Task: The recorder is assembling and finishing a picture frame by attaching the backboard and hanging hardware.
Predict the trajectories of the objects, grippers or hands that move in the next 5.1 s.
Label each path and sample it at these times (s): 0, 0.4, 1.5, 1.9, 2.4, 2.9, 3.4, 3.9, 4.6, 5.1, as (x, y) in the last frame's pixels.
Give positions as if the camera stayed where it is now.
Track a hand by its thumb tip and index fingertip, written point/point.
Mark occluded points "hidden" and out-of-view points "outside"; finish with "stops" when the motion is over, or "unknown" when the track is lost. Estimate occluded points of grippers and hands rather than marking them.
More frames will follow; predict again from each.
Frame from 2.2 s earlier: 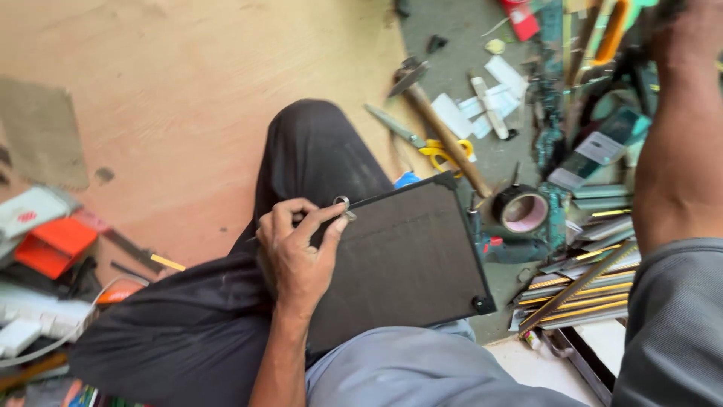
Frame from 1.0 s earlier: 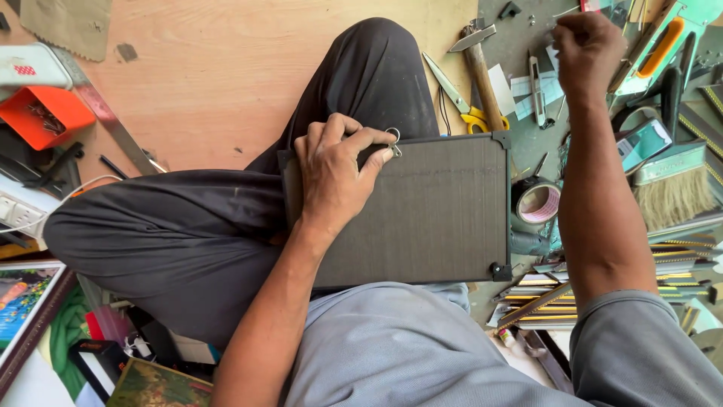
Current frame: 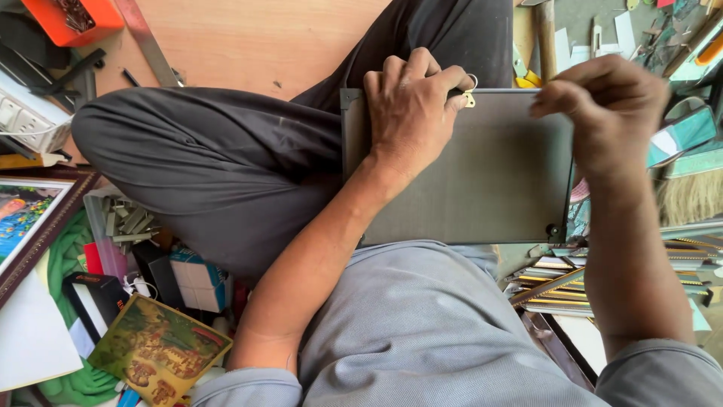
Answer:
wooden-handled hammer: (547, 57) (547, 57) (547, 57) (547, 57) (546, 60) (671, 109) (667, 140) (585, 84) (520, 77) (520, 77)
small metal screw: hidden hidden (465, 100) (470, 104) hidden hidden hidden hidden (475, 111) (460, 113)
left hand: (466, 99)/(467, 87) (465, 101)/(463, 87) (462, 101)/(466, 85) (464, 104)/(467, 87) (463, 104)/(464, 88) (460, 103)/(461, 86) (459, 103)/(461, 89) (457, 99)/(460, 83) (463, 104)/(467, 88) (450, 109)/(458, 91)
right hand: (560, 76)/(566, 85) (503, 96)/(515, 96) (470, 108)/(477, 102) (503, 94)/(507, 84) (551, 92)/(561, 70) (667, 148)/(655, 132) (630, 163)/(626, 156) (606, 145)/(606, 122) (479, 119)/(478, 102) (469, 116)/(477, 113)

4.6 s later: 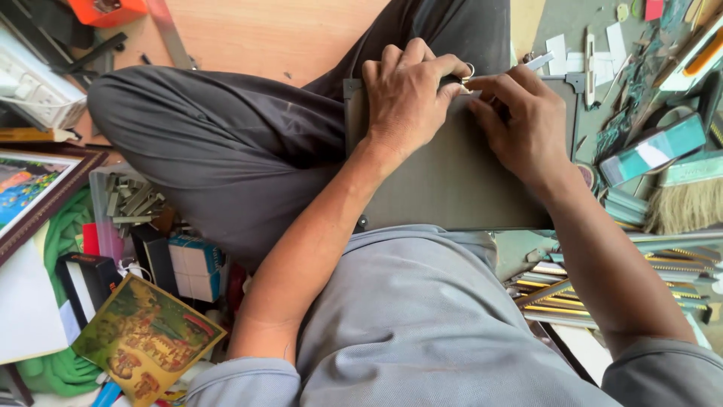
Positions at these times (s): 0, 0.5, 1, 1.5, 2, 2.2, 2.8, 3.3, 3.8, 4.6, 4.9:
black picture frame with backboard: (461, 155) (458, 150) (450, 140) (445, 135) (449, 134) (454, 134) stops
metal ring hanger: (465, 80) (454, 83) (452, 77) (453, 75) (452, 75) (458, 79) stops
small metal screw: (471, 94) (457, 98) (476, 94) (478, 94) (483, 98) (484, 100) (481, 102) (471, 103) (458, 91) stops
left hand: (460, 90)/(464, 74) (448, 94)/(455, 76) (447, 85)/(451, 67) (449, 82)/(453, 65) (450, 84)/(454, 67) (454, 86)/(457, 70) (451, 91)/(458, 74) (452, 92)/(456, 76) (451, 91)/(456, 73) stops
right hand: (475, 102)/(474, 85) (466, 101)/(473, 98) (478, 102)/(489, 93) (476, 99)/(488, 94) (494, 99)/(504, 98) (490, 102)/(495, 100) (484, 104)/(494, 107) (475, 103)/(480, 105) (464, 99)/(468, 91) stops

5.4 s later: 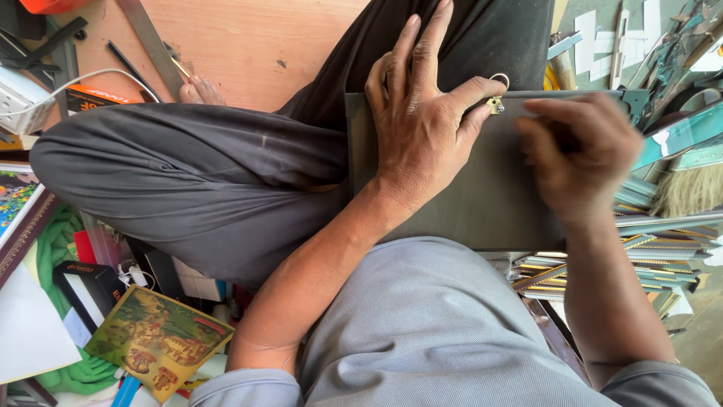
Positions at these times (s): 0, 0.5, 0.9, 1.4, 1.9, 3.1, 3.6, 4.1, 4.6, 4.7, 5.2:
small metal screw: (499, 109) (497, 112) (494, 111) (489, 109) (531, 107) (499, 100) (498, 100) (496, 103) (499, 103) hidden hidden
right hand: (534, 114)/(543, 105) (600, 127)/(595, 118) (581, 125)/(589, 114) (492, 119)/(504, 109) (545, 101)/(557, 101) (507, 116)/(513, 103) (505, 109)/(514, 102) (505, 111)/(509, 103) (531, 107)/(531, 100) (607, 92)/(599, 95) (563, 125)/(560, 110)

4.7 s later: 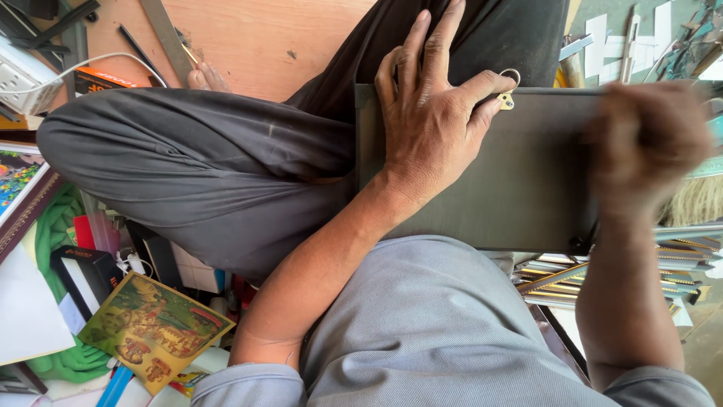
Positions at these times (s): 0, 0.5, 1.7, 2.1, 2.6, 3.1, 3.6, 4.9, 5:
black picture frame with backboard: (496, 167) (495, 167) (492, 172) (487, 172) (503, 178) (502, 180) stops
metal ring hanger: (506, 93) (504, 91) (502, 96) (501, 98) (526, 103) (533, 105) (533, 114) stops
black and red cordless drill: hidden hidden hidden hidden hidden outside outside outside (721, 166)
left hand: (502, 104)/(505, 85) (495, 101)/(502, 81) (487, 102)/(501, 78) (498, 105)/(505, 82) (519, 111)/(532, 92) (525, 110)/(533, 97) (526, 109)/(535, 111) (522, 107)/(527, 111) (522, 108)/(526, 111)
right hand: (615, 98)/(607, 100) (566, 132)/(563, 117) unknown

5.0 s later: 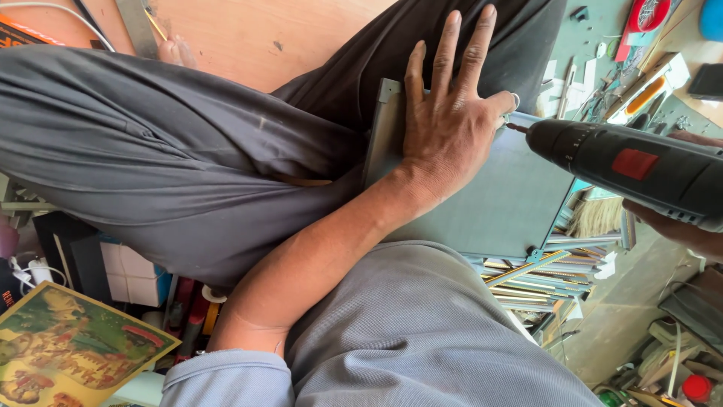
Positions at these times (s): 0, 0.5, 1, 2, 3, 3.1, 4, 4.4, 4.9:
black picture frame with backboard: (473, 177) (473, 179) (498, 175) (511, 169) (504, 162) (505, 164) (492, 172) (497, 170) (500, 173)
metal ring hanger: (507, 113) (504, 109) (517, 104) (518, 100) (517, 91) (518, 93) (509, 104) (515, 99) (523, 88)
small metal screw: hidden hidden hidden (596, 79) hidden hidden (508, 113) (514, 107) hidden
left hand: (496, 108)/(500, 110) (497, 111)/(502, 100) (505, 119)/(517, 97) (505, 122)/(528, 84) (499, 123)/(527, 77) (500, 125)/(528, 80) (496, 127)/(517, 95) (501, 124)/(522, 90) (509, 100)/(506, 89)
right hand: (630, 206)/(627, 169) (617, 188)/(612, 161) (560, 210)/(580, 198) (585, 97)/(595, 87) (663, 85)/(660, 73) unknown

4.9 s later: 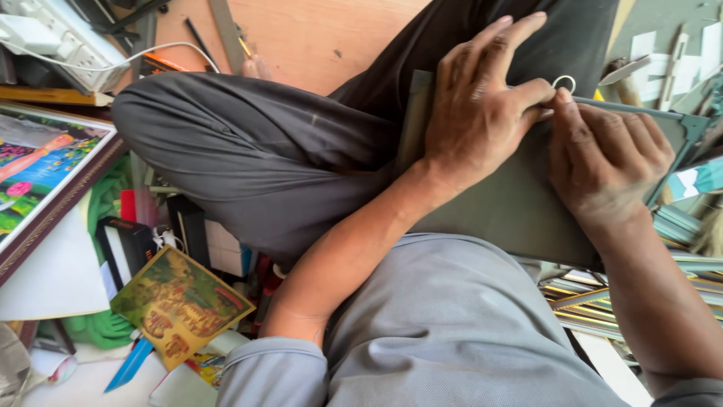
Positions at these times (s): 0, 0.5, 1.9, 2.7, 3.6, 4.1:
black picture frame with backboard: (531, 183) (536, 175) (538, 179) (543, 173) (546, 173) (551, 169)
metal ring hanger: (561, 93) (562, 100) (561, 100) (573, 95) (577, 99) (584, 99)
wooden-handled hammer: (630, 95) (630, 95) (635, 163) outside (671, 94) (671, 94)
left hand: (546, 106)/(541, 94) (551, 112)/(545, 101) (555, 114)/(545, 104) (564, 115)/(551, 106) (565, 113)/(560, 107) (556, 129)/(587, 83)
right hand: (563, 106)/(558, 92) (638, 121)/(647, 111) (681, 204)/(696, 172) outside (615, 131)/(632, 116) (569, 117)/(589, 110)

